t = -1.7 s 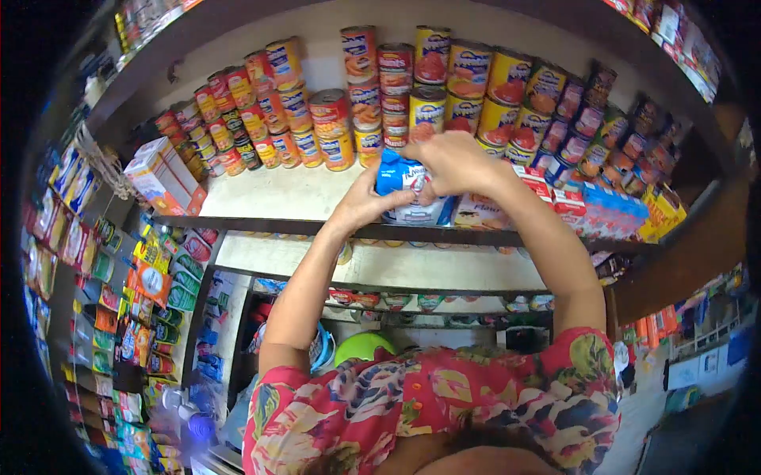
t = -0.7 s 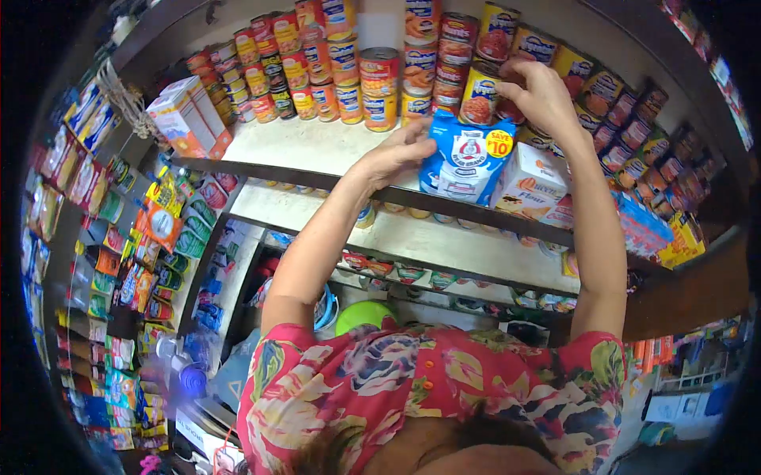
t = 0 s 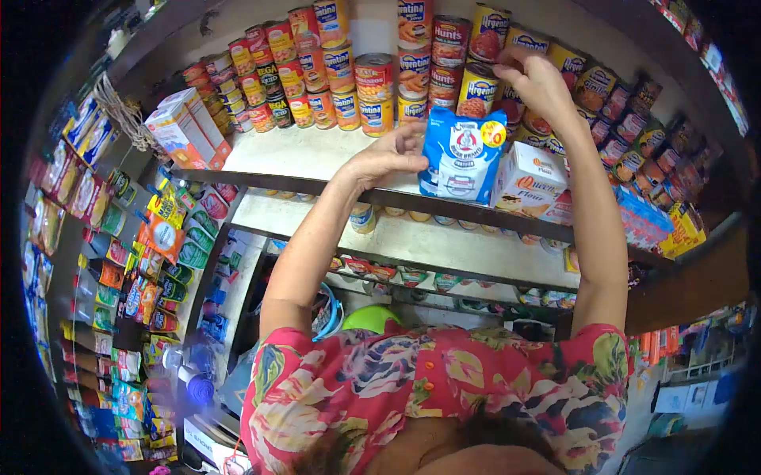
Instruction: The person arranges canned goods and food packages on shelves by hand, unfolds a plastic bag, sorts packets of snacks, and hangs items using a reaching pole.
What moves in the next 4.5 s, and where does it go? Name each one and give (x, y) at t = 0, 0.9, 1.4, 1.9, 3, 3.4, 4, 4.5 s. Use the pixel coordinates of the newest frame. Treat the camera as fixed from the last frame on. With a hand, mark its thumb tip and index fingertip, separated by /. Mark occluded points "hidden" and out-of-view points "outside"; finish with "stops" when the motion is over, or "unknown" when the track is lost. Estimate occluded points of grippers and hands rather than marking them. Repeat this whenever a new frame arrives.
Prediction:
yellow Argentina can: (478, 91) (495, 93) (495, 93) (483, 99) (465, 99) (469, 94) (466, 93) (374, 40)
left hand: (427, 164)/(433, 129) (441, 194)/(444, 150) (454, 199)/(461, 156) (451, 195)/(453, 145) (442, 176)/(437, 127) (433, 175)/(433, 127) (373, 105)/(353, 107) (380, 104)/(355, 106)
right hand: (502, 68)/(504, 63) (484, 187)/(473, 133) (495, 181)/(486, 142) (490, 111)/(492, 109) (476, 136)/(472, 117) (496, 95)/(493, 88) (472, 83)/(484, 73) (378, 24)/(389, 13)

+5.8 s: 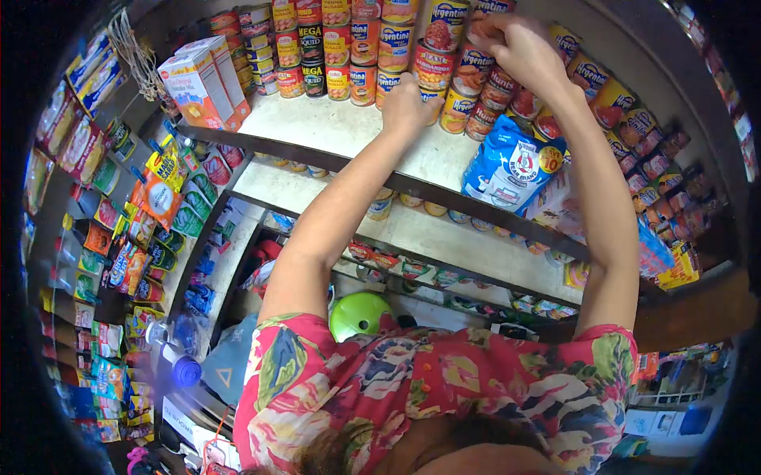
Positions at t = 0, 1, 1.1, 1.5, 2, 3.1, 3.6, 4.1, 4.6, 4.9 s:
blue Bear Brand milk pouch: (515, 166) (515, 178) (515, 183) (518, 186) (516, 174) (512, 177) (515, 174) (520, 159) stops
left hand: (439, 101)/(411, 86) (505, 184)/(511, 145) (506, 188)/(514, 161) (500, 207)/(513, 155) (500, 196)/(505, 148) (504, 199)/(500, 155) (506, 193)/(486, 135) (514, 163)/(471, 125) (415, 397)/(405, 392) (414, 446)/(406, 447)
right hand: (484, 38)/(492, 30) (533, 169)/(548, 154) (535, 183)/(550, 172) (526, 146)/(528, 127) (531, 141)/(533, 129) (531, 145)/(529, 133) (509, 147)/(514, 143) (536, 220)/(537, 207) (436, 257)/(432, 234) (401, 390)/(381, 401)

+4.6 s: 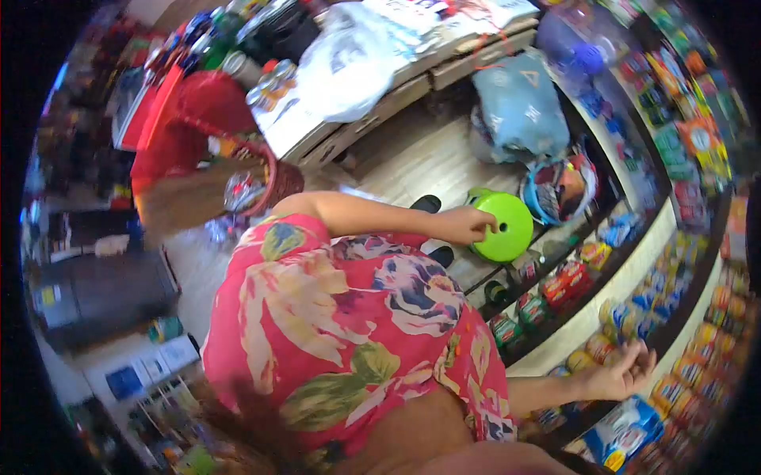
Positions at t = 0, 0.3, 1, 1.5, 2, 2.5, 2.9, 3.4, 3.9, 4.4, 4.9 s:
translucent white plastic bag: (347, 65) (347, 65) (302, 38) (208, 119) (204, 178) (213, 256) (235, 292) (231, 297) (200, 335) (182, 285) (187, 280)
left hand: (484, 238)/(493, 232) (431, 195)/(435, 186) (343, 83)/(356, 88) (186, 160)/(193, 145) (205, 306)/(209, 283) (236, 353)/(239, 346) (266, 337)/(265, 331) (278, 380)/(277, 397) (197, 272)/(177, 299) (263, 245)/(263, 245) (284, 323)/(277, 319)
right hand: (639, 345)/(651, 350) (529, 236)/(535, 210) (368, 58)/(372, 41) (296, 106)/(295, 104) (263, 108)/(257, 103) (233, 145)/(235, 149) (263, 257)/(262, 255) (209, 220)/(202, 217) (211, 271)/(200, 272) (129, 192)/(134, 203) (135, 137)/(141, 146)

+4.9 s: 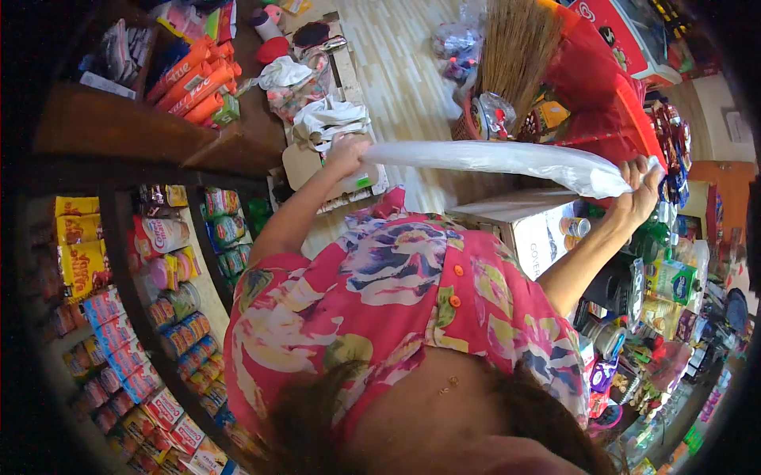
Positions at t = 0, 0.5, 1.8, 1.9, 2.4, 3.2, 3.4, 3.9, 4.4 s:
translucent white plastic bag: (499, 160) (502, 151) (459, 199) (486, 210) (432, 175) (449, 177) (459, 169) (500, 162) (528, 121)
left hand: (363, 156)/(370, 148) (489, 165)/(501, 100) (463, 186)/(483, 177) (468, 224)/(493, 219) (427, 171)/(438, 195) (440, 198)/(445, 187) (437, 176)/(457, 178) (502, 144)/(496, 160) (490, 136)/(495, 133)
right hand: (662, 169)/(650, 166) (563, 105)/(549, 96) (475, 168)/(478, 170) (485, 147)/(484, 144) (460, 200)/(456, 186) (450, 191)/(452, 170) (464, 187)/(468, 164) (505, 179)/(502, 156) (543, 145)/(542, 136)

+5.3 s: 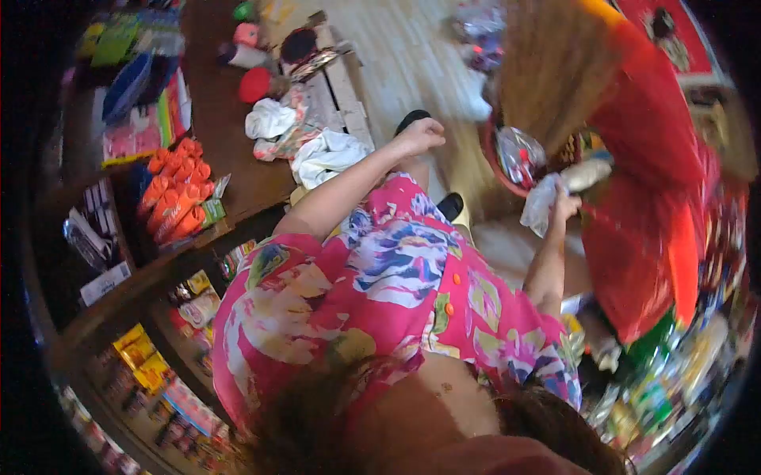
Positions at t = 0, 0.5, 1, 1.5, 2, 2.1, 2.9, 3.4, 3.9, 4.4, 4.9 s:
bundle of brown sachets: (321, 62) (321, 62) (317, 60) (385, 4) (444, 77) (450, 80) (520, 114) (541, 116) (509, 97) (484, 45) hidden
left hand: (441, 140)/(440, 131) (332, 74)/(329, 66) (330, 66)/(333, 55) (379, 37)/(392, 23) (431, 77)/(433, 73) (442, 80)/(443, 75) (542, 79)/(539, 86) (594, 75)/(591, 77) (557, 86)/(551, 89) (555, 39)/(553, 46) unknown
right hand: (555, 182)/(574, 197) (522, 208)/(537, 209) (441, 123)/(445, 121) (384, 23)/(400, 10) (428, 91)/(445, 88) (435, 89)/(450, 91) (536, 89)/(541, 99) (582, 130)/(573, 137) (544, 91)/(547, 112) (541, 43)/(545, 61) unknown

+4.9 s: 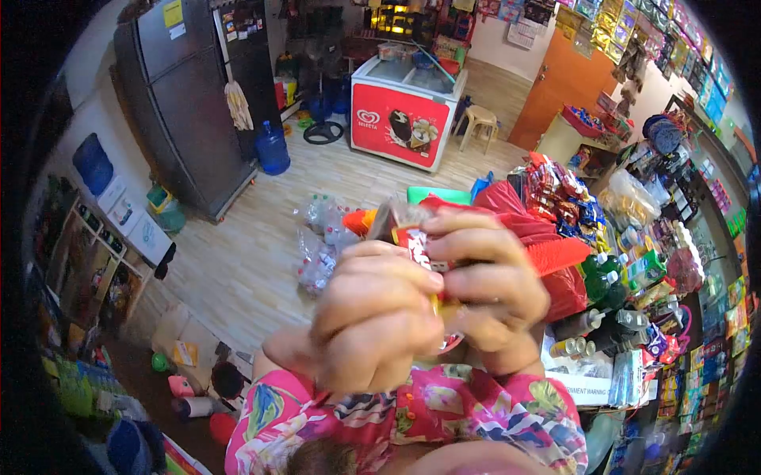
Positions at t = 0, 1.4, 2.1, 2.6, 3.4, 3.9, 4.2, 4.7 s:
bundle of brown sachets: (416, 261) (276, 266) (272, 278) (259, 266) (270, 260) (313, 268) (347, 269) (364, 284)
left hand: (451, 320)/(434, 323) (253, 200)/(263, 209) (267, 280)/(286, 255) (256, 268)/(276, 255) (281, 262)/(280, 239) (302, 255)/(318, 250) (273, 243)/(284, 248) (325, 285)/(290, 242)
right hand: (434, 326)/(441, 278) (271, 230)/(272, 217) (273, 199)/(276, 208) (277, 212)/(280, 219) (312, 236)/(314, 223) (308, 253)/(317, 236) (373, 238)/(380, 226) (384, 250)/(392, 239)

